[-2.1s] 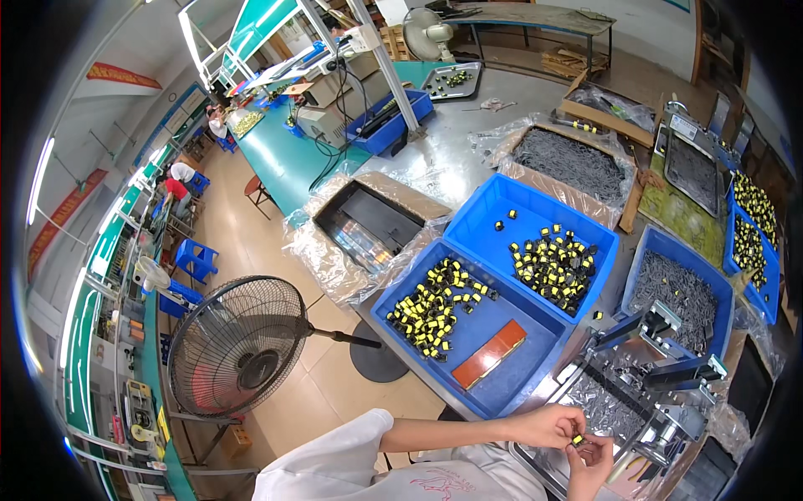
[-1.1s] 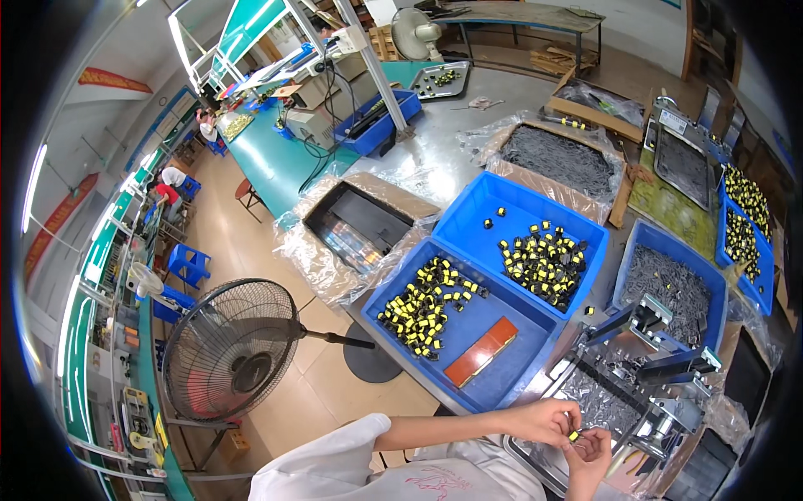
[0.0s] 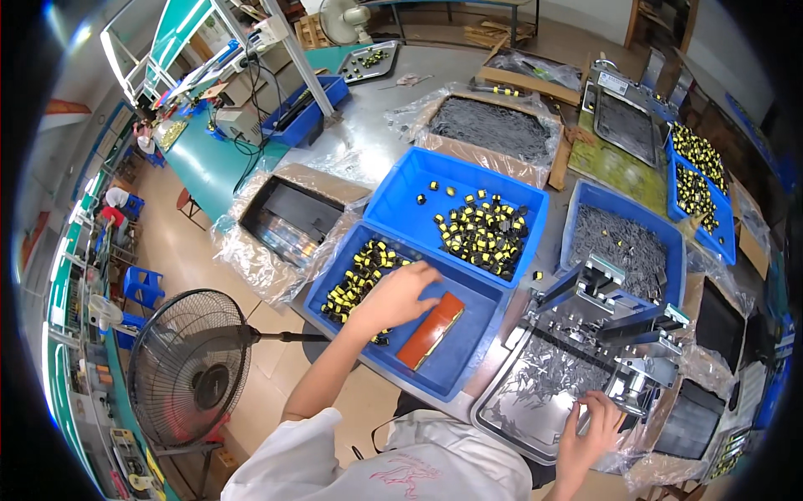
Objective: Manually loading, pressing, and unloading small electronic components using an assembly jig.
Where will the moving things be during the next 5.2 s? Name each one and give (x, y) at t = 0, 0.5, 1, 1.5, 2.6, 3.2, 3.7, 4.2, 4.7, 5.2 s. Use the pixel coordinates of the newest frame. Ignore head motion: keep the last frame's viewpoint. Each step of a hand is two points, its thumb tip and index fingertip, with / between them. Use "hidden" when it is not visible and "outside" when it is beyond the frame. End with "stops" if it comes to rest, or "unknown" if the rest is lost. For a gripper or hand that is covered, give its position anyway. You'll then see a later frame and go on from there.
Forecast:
small yellow and black transformer: hidden hidden hidden (433, 292) (533, 351) (553, 346) (560, 383) (557, 388) (577, 357) hidden
left hand: (426, 302)/(436, 276) (389, 304)/(396, 296) (386, 304)/(390, 298) (425, 295)/(432, 281) (523, 356)/(535, 339) (544, 357)/(554, 342) (551, 386)/(566, 377) (550, 391)/(559, 373) (566, 363)/(577, 349) (552, 343)/(570, 327)
right hand: (580, 410)/(586, 404) (581, 375)/(592, 341) (563, 360)/(576, 324) (575, 370)/(575, 353) (583, 441)/(587, 445) (574, 438)/(581, 445) (589, 428)/(617, 397) (591, 425)/(630, 399) (593, 426)/(642, 406) (574, 435)/(585, 431)

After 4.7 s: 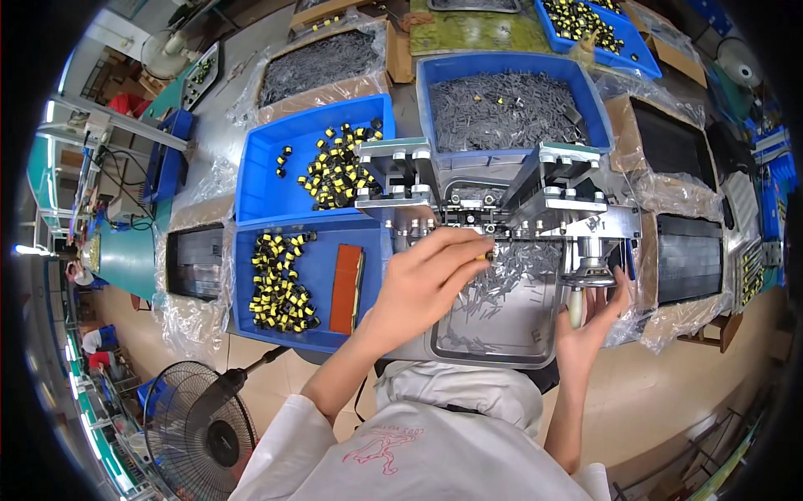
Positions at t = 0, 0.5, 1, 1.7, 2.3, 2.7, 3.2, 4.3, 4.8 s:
left hand: (477, 267)/(480, 245) (457, 248)/(466, 222) (457, 243)/(468, 221) (458, 243)/(467, 220) (459, 243)/(468, 219) (457, 243)/(466, 220) (459, 236)/(466, 226) (456, 242)/(465, 228) (459, 249)/(466, 228)
right hand: (569, 311)/(616, 269) (552, 329)/(563, 319) (551, 327)/(556, 324) (594, 324)/(597, 324) (583, 316)/(583, 319) (591, 322)/(591, 321) (583, 325)/(586, 326) (570, 314)/(571, 318) (577, 314)/(579, 318)

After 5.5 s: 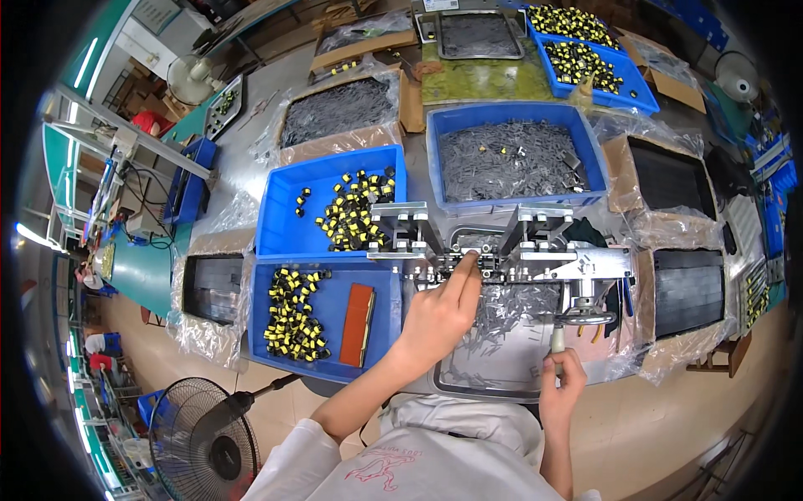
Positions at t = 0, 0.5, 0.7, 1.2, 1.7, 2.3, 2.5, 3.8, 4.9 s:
small yellow and black transformer: hidden hidden hidden (471, 262) (471, 262) (471, 262) (471, 262) hidden (480, 367)
left hand: (460, 293)/(470, 272) (454, 296)/(469, 274) (458, 295)/(470, 276) (463, 288)/(469, 280) (461, 274)/(461, 267) (464, 278)/(469, 273) (488, 301)/(495, 303) (466, 278)/(483, 226) (469, 364)/(474, 362)
right hand: (548, 361)/(550, 368) (577, 354)/(578, 358) (549, 363)/(553, 364) (555, 358)/(558, 360) (560, 364)/(567, 364) (549, 362)/(558, 365) (549, 358)/(561, 364) (557, 361)/(565, 362) (491, 378)/(499, 357)

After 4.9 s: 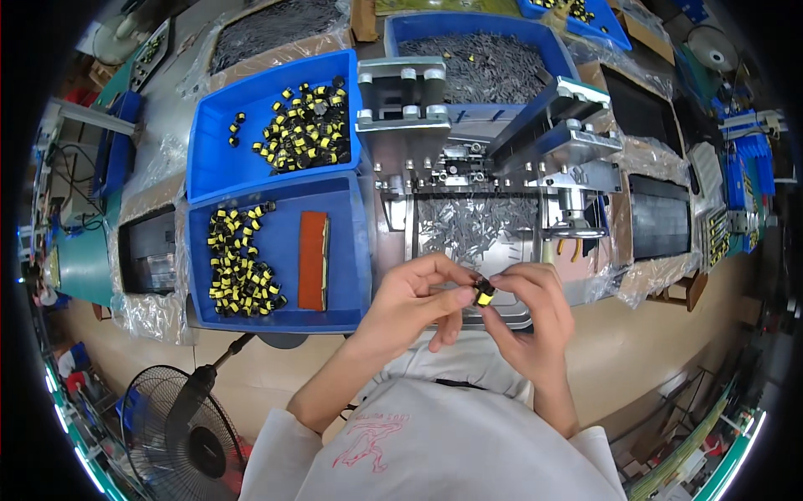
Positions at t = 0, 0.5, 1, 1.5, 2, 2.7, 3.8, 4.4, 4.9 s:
small yellow and black transformer: (483, 293) (476, 312) (490, 328) (494, 332) (495, 333) (497, 340) (493, 338) (498, 333) (501, 334)
left hand: (465, 290)/(468, 288) (467, 339)/(460, 307) (484, 345)/(483, 312) (486, 350)/(486, 316) (485, 350)/(488, 317) (493, 357)/(493, 323) (480, 360)/(488, 322) (488, 356)/(487, 318) (487, 359)/(488, 317)
right hand: (488, 305)/(503, 278) (476, 320)/(493, 297) (464, 333)/(509, 322) (464, 336)/(516, 325) (462, 341)/(519, 330) (464, 352)/(522, 336) (472, 344)/(514, 340) (477, 337)/(517, 330) (480, 336)/(523, 325)

